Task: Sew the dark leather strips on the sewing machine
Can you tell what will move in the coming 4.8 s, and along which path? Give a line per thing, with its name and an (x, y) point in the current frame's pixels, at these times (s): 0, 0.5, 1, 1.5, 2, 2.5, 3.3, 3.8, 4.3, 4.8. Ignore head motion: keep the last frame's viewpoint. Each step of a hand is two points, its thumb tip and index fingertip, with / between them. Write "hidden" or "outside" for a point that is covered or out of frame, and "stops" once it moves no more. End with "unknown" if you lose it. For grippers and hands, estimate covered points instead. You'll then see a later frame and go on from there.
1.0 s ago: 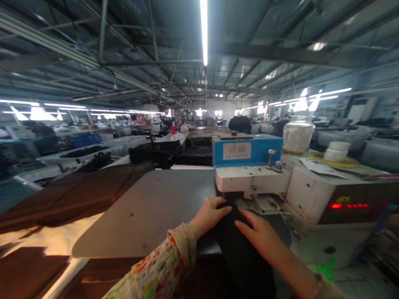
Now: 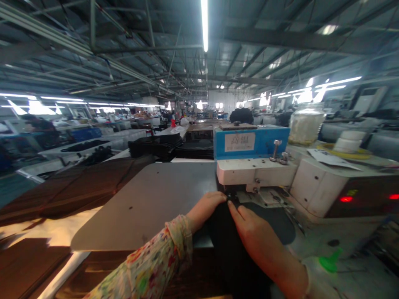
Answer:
dark leather strip: (236, 253) (237, 255) (245, 252) (246, 252) (248, 253) (245, 253) (244, 246) (242, 243) (239, 236) (236, 230)
left hand: (228, 200)/(232, 205) (227, 200)/(228, 205) (226, 208)/(227, 204) (229, 209)/(225, 205) (230, 209)/(228, 206) (230, 211)/(229, 206) stops
right hand: (246, 220)/(228, 204) (237, 214)/(226, 203) (234, 201)/(227, 196) stops

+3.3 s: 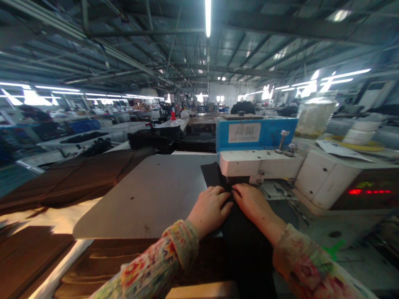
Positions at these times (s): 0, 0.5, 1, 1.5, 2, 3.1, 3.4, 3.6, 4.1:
dark leather strip: (246, 237) (244, 233) (241, 227) (238, 221) (233, 210) (209, 166) (208, 165) (205, 163) (201, 162)
left hand: (233, 204)/(233, 198) (233, 204)/(233, 197) (233, 204)/(233, 198) (233, 204)/(233, 197) (233, 204)/(233, 198) (226, 197)/(231, 194) (219, 191)/(227, 190) (215, 183)/(220, 182) (209, 185)/(208, 185)
right hand: (235, 190)/(231, 189) (235, 190)/(232, 189) (235, 190)/(231, 188) (235, 191)/(232, 189) (235, 190)/(232, 189) (234, 189)/(233, 192) (234, 188)/(232, 192) (235, 190)/(232, 194) (239, 207)/(231, 206)

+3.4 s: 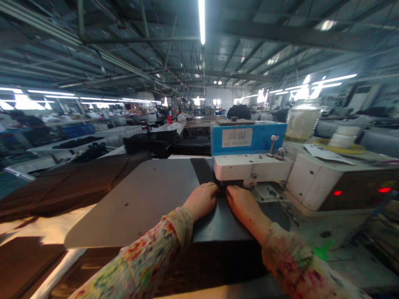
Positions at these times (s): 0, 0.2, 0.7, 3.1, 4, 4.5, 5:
dark leather strip: (203, 169) (199, 168) (196, 167) outside (7, 295) stops
dark leather strip: hidden hidden hidden (184, 263) (210, 253) (235, 244) (235, 251)
left hand: (214, 195)/(222, 194) (209, 187)/(215, 186) (204, 189)/(203, 189) (51, 276)/(51, 278) unknown
right hand: (228, 192)/(227, 196) (229, 194)/(227, 198) (232, 211)/(225, 210) (212, 247)/(210, 245) unknown

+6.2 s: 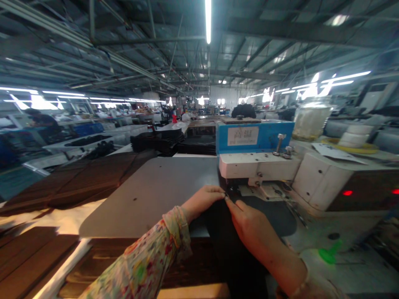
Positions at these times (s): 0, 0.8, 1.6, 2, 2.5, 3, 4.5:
dark leather strip: (236, 249) (245, 247) (244, 244) (245, 243) (244, 239) (242, 236) (234, 213)
right hand: (237, 212)/(224, 198) (236, 195)/(228, 196) (233, 192)/(231, 190) stops

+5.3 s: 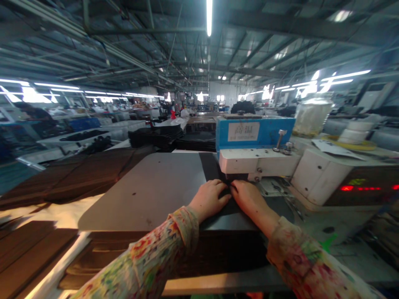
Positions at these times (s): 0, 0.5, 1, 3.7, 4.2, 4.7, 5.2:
dark leather strip: (212, 172) (209, 165) (203, 162) outside (34, 268) stops
dark leather strip: hidden hidden hidden hidden (148, 275) (279, 244) (248, 250)
left hand: (231, 197)/(229, 190) (222, 190)/(227, 187) (210, 179)/(211, 181) outside outside/(118, 289) unknown
right hand: (233, 187)/(231, 189) (233, 185)/(232, 189) (234, 195)/(229, 192) unknown

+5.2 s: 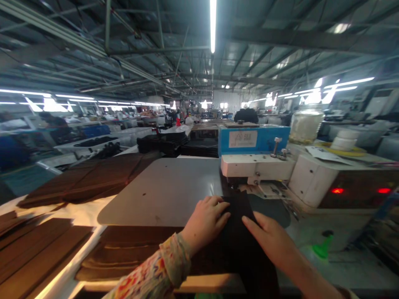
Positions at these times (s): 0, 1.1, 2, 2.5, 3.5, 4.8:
dark leather strip: (246, 245) (247, 246) (249, 241) (249, 240) (246, 233) (236, 217)
left hand: (230, 214)/(232, 207) (233, 208)/(230, 202) (230, 201)/(229, 196) stops
right hand: (244, 216)/(240, 224) (239, 196)/(234, 192) (234, 190)/(231, 188) stops

